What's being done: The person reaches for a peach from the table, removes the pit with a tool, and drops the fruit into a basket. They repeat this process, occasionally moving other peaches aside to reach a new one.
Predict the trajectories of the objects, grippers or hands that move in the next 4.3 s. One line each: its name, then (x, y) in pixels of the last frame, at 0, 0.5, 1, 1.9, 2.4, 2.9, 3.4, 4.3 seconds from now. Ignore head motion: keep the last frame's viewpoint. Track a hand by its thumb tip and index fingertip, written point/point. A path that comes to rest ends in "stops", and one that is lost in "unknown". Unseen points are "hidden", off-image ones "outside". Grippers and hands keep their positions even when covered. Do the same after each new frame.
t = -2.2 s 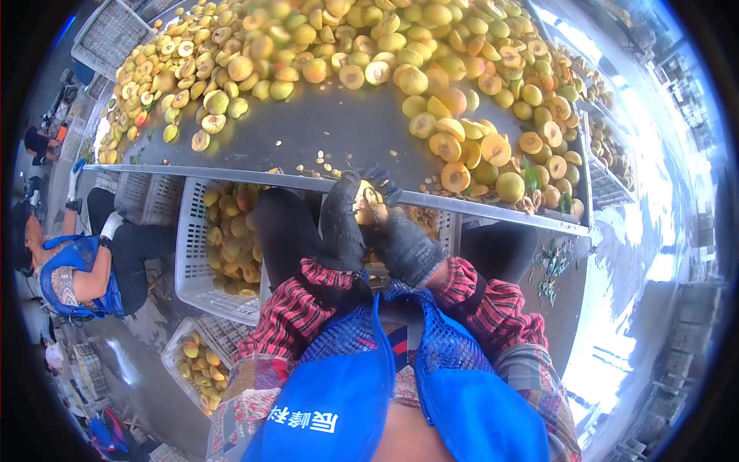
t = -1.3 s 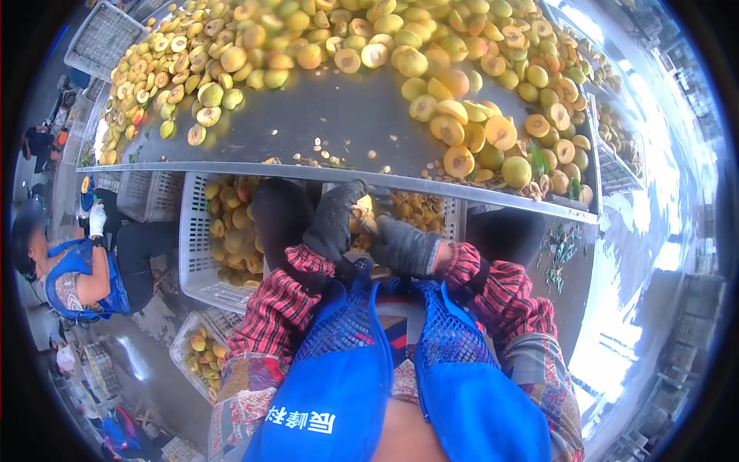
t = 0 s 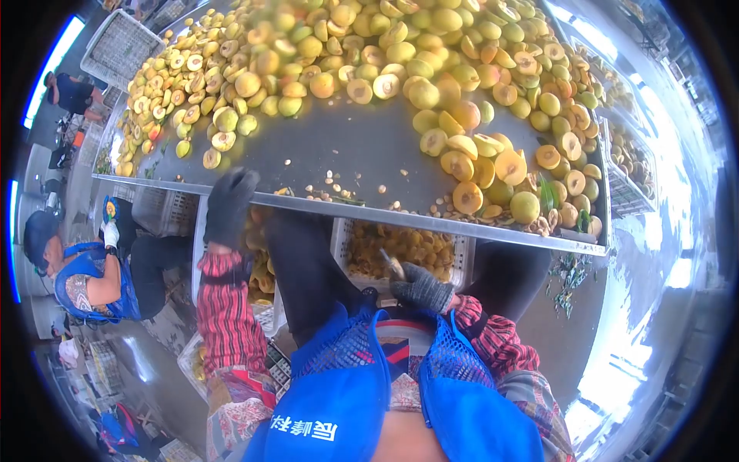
pitting tool with wooden handle: (394, 267) (404, 259) (424, 213) (407, 219) (395, 216) (401, 240) (380, 246) (373, 268)
yellow peach half: (360, 90) (370, 87) (367, 168) (375, 237) (377, 238) (349, 230) (362, 241) (364, 260)
left hand: (256, 180)/(253, 173) (375, 95)/(371, 81) (368, 162)/(377, 157) (388, 240)/(383, 212) (384, 242)/(382, 219) (358, 231)/(351, 207) (364, 228)/(376, 212) (381, 267)/(383, 246)
right hand: (391, 287)/(394, 282) (400, 281)/(405, 273) (415, 239)/(416, 232) (393, 241)/(399, 222) (382, 236)/(391, 225) (391, 267)/(394, 246) (377, 272)/(377, 254) (378, 295)/(369, 266)

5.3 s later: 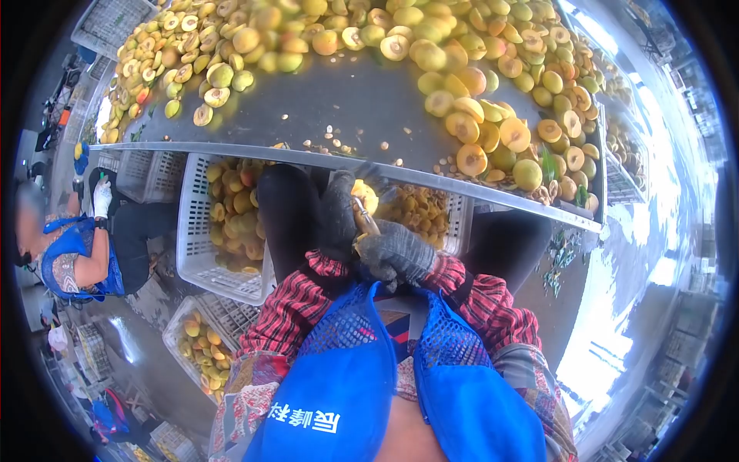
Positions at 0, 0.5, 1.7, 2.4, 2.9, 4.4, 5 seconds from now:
pitting tool with wooden handle: (365, 221) (381, 221) (410, 188) (395, 199) (393, 220) (375, 225) (399, 220)
yellow peach half: (364, 198) (226, 192) hidden hidden hidden hidden hidden
yellow peach half: (394, 47) (394, 47) (370, 150) (381, 190) (387, 209) (374, 204) (351, 200)
left hand: (348, 175)/(366, 177) (227, 172)/(217, 159) (368, 144)/(371, 137) (381, 178)/(382, 176) (395, 207)/(399, 196) (365, 188)/(374, 189) (345, 176)/(361, 168)
right hand: (362, 245)/(360, 247) (374, 247)/(372, 235) (410, 217)/(411, 193) (393, 229)/(392, 196) (398, 247)/(383, 215) (376, 249)/(365, 252) (398, 250)/(386, 245)

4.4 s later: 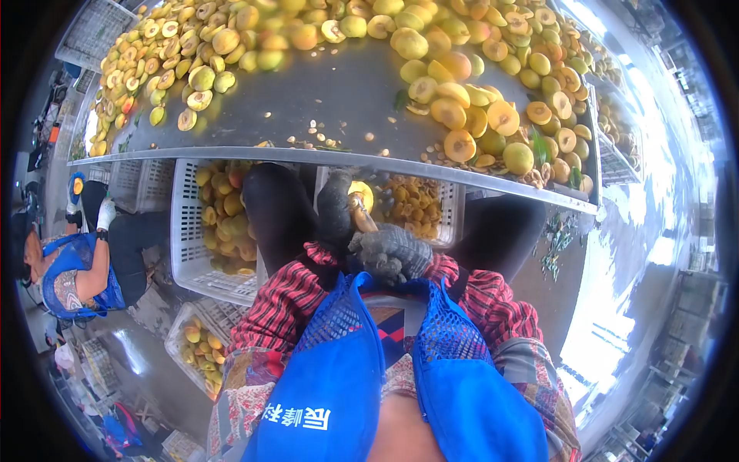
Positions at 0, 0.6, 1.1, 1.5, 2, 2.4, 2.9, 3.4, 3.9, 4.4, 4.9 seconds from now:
pitting tool with wooden handle: (363, 218) (387, 212) (396, 216) (407, 206) (430, 160) (424, 157) (397, 192) (384, 199) (374, 196) (376, 192) (368, 200)
yellow peach half: (360, 196) (338, 194) hidden hidden hidden hidden hidden hidden hidden hidden hidden
yellow peach half: (410, 44) (410, 44) (410, 44) (418, 35) (388, 95) (390, 167) (370, 181) (368, 186) (363, 183) (367, 178) (362, 186)
left hand: (351, 181)/(360, 181) (329, 170)/(345, 161) (265, 98)/(266, 93) (437, 39)/(413, 29) (388, 84)/(395, 69) (411, 169)/(402, 138) (386, 175)/(391, 156) (352, 157)/(382, 154) (346, 153)/(372, 153) (346, 152)/(370, 140) (357, 173)/(359, 160)
right hand: (365, 243)/(354, 246) (387, 243)/(375, 238) (393, 238)/(390, 238) (410, 243)/(404, 230) (420, 189)/(410, 183) (409, 175)/(407, 161) (394, 222)/(401, 212) (378, 230)/(376, 184) (370, 224)/(360, 205) (367, 224)/(368, 199) (375, 230)/(367, 211)

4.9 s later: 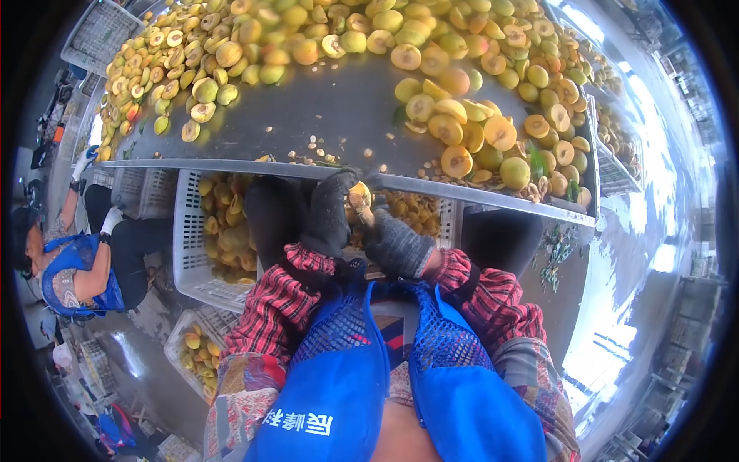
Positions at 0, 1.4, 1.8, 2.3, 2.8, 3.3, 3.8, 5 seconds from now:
pitting tool with wooden handle: (365, 215) (352, 235) (356, 235) (357, 235) (353, 232) (345, 226) (339, 222) (343, 229)
yellow peach half: (359, 201) (350, 224) (353, 222) (353, 220) (351, 215) (349, 208) (343, 205) (337, 207)
left hand: (354, 189)/(356, 176) (354, 210)/(358, 208) (352, 205)/(357, 204) (355, 218)/(353, 208) (344, 202)/(348, 203) (333, 190)/(344, 191) (335, 186)/(354, 184) (322, 188)/(342, 174)
right hand: (372, 244)/(364, 226) (347, 258)/(342, 243) (357, 262)/(354, 242) (357, 267)/(362, 271) (348, 257)/(352, 262) (343, 246)/(343, 260) (338, 243)/(336, 252) (338, 263)/(343, 252)

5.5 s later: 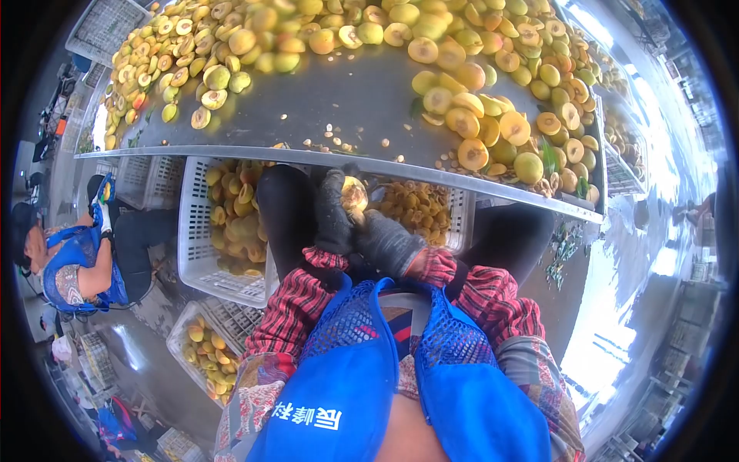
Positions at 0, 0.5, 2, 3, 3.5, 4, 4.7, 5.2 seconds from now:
pitting tool with wooden handle: (358, 216) (361, 214) hidden (423, 203) (398, 189) (387, 193) (397, 170) (391, 201)
yellow peach half: (423, 50) (423, 50) (423, 50) (366, 88) (370, 177) (372, 188) (380, 182) (366, 191)
left hand: (334, 176)/(350, 166) (343, 176)/(357, 168) (212, 162)/(210, 158) (373, 83)/(379, 71) (390, 178)/(381, 148) (376, 179)/(383, 166) stops
right hand: (357, 242)/(362, 230) (362, 241)/(364, 229) (403, 249)/(389, 230) (420, 228)/(421, 222) (395, 222)/(398, 199) (402, 225)/(393, 185) (382, 195)/(389, 181) (390, 230)/(389, 213)

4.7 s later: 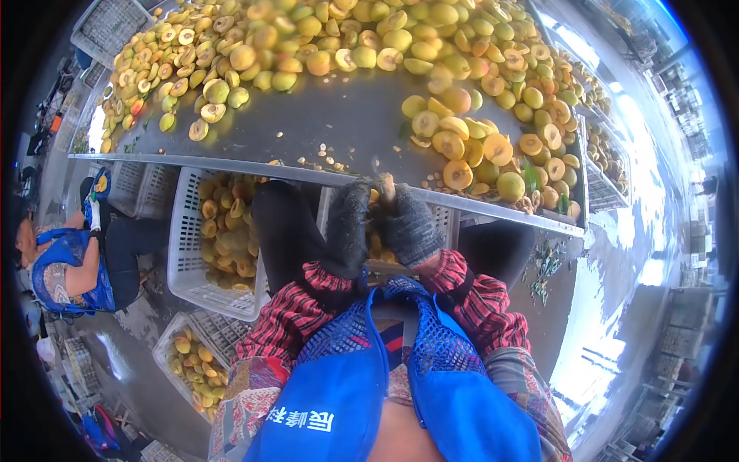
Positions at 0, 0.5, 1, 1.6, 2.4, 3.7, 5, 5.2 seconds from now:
pitting tool with wooden handle: (387, 188) (381, 217) (374, 218) (368, 235) (366, 245) (371, 243) (417, 196) (420, 188)
yellow peach half: (372, 199) (358, 207) (362, 212) (364, 223) (363, 228) (229, 215) hidden hidden
yellow peach half: hidden hidden hidden hidden hidden hidden (391, 171) (383, 187)
left hand: (371, 198)/(373, 190) (372, 198)/(370, 186) (368, 199)/(368, 187) (369, 217)/(372, 207) (368, 224)/(371, 216) (225, 200)/(227, 187) (403, 193)/(401, 164) (398, 190)/(394, 172)
right hand: (373, 211)/(380, 198) (380, 244)/(379, 229) (377, 250)/(371, 214) (374, 263)/(375, 251) (374, 276)/(374, 269) (376, 269)/(382, 257) (408, 225)/(402, 208) (405, 214)/(401, 201)

